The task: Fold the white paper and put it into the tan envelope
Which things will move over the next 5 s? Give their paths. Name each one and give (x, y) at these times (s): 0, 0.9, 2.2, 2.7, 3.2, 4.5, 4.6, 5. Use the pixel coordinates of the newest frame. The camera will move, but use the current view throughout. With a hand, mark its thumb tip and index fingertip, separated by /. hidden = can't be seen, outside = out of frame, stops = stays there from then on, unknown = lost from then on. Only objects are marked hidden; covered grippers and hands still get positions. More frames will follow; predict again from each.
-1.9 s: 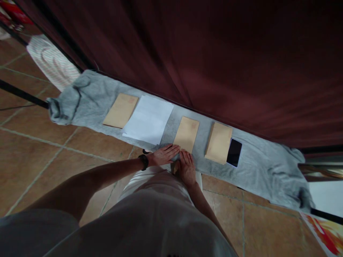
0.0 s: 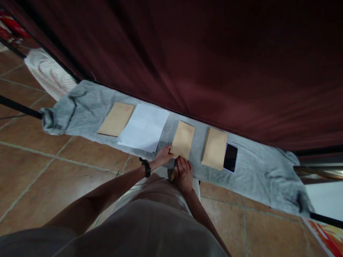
tan envelope: (183, 140) (190, 135) (178, 142) (178, 148) (178, 149) (177, 150) (177, 150) (176, 152)
left hand: (172, 155)/(173, 153) (183, 154)/(181, 152) (167, 141)/(171, 145) (166, 146)/(165, 143) (164, 154)/(160, 143) (167, 161)/(167, 150) (166, 161)/(165, 151) (168, 158)/(168, 149)
right hand: (178, 167)/(177, 159) (196, 154)/(195, 154) (192, 161)/(189, 153) (193, 171)/(187, 161) (190, 165)/(190, 155) (196, 158)/(195, 148) (196, 156)/(194, 147) (192, 161)/(192, 158)

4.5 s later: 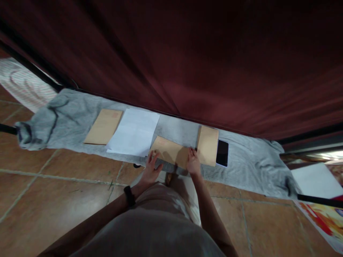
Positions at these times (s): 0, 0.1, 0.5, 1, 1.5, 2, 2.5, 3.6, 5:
tan envelope: (170, 151) (170, 152) (169, 154) (182, 142) stops
left hand: (161, 164)/(160, 153) (160, 164)/(158, 154) (161, 161)/(161, 152) (171, 159)/(174, 151) (175, 172)/(179, 160) (173, 171)/(179, 160) (173, 172)/(177, 160) (172, 171)/(177, 159) (169, 157)/(170, 151)
right hand: (189, 157)/(187, 148) (189, 156)/(187, 147) (186, 161)/(185, 158) (186, 156)/(186, 160) (185, 158)/(187, 158) (176, 170)/(176, 159) (178, 171)/(179, 160) (176, 169)/(177, 159) (181, 170)/(183, 159)

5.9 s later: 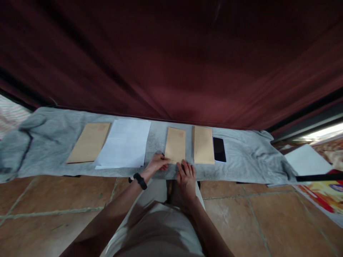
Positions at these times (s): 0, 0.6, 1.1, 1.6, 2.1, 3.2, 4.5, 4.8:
left hand: (171, 160)/(168, 163) (171, 161)/(169, 163) (175, 156)/(176, 153) (178, 165)/(176, 160) (169, 164)/(168, 156) (165, 162)/(165, 154) (173, 177)/(175, 168) (173, 177)/(176, 168)
right hand: (181, 174)/(178, 164) (177, 173)/(175, 163) (186, 161)/(183, 159) (179, 165)/(179, 167) (183, 163)/(184, 166) (177, 173)/(176, 164) (177, 176)/(176, 166) (177, 177)/(176, 166)

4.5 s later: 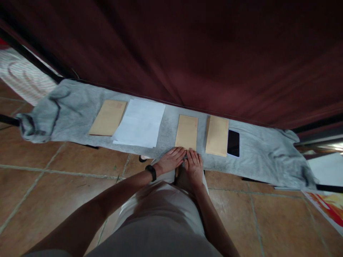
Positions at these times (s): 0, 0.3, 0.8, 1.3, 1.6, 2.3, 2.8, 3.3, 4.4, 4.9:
left hand: (182, 161)/(186, 153) (182, 161)/(186, 153) (182, 161)/(186, 153) (182, 160)/(186, 153) (182, 160)/(186, 152) (184, 161)/(186, 152) (178, 159)/(178, 148) (189, 156)/(192, 147) (186, 165)/(188, 152) (187, 165)/(189, 153)
right hand: (186, 161)/(186, 152) (187, 162)/(187, 152) (188, 160)/(189, 151) (190, 160)/(191, 151) (188, 160)/(189, 150) (189, 160)/(189, 151) (190, 160)/(193, 150) (191, 160)/(193, 151) (189, 158)/(188, 149) (189, 145)/(191, 138)

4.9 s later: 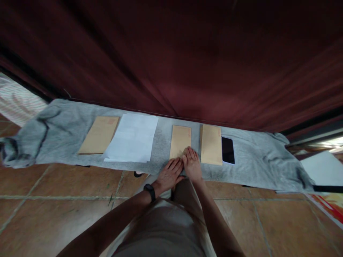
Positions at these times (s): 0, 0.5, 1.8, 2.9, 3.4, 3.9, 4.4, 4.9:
tan envelope: (181, 142) (181, 143) (182, 143) (181, 144) (181, 141) (171, 140) (172, 147) (175, 148)
left hand: (184, 178)/(185, 165) (185, 177)/(186, 164) (181, 179)/(181, 164) (175, 168)/(176, 161) (178, 161)/(181, 157) (179, 154)/(177, 155) (174, 162)/(170, 159) (176, 164)/(172, 163)
right hand: (185, 156)/(186, 149) (186, 139)/(187, 134) (186, 174)/(187, 163) (190, 168)/(191, 161) (188, 164)/(187, 158) (182, 163)/(179, 162) (181, 162)/(182, 164) (182, 163)/(182, 167)

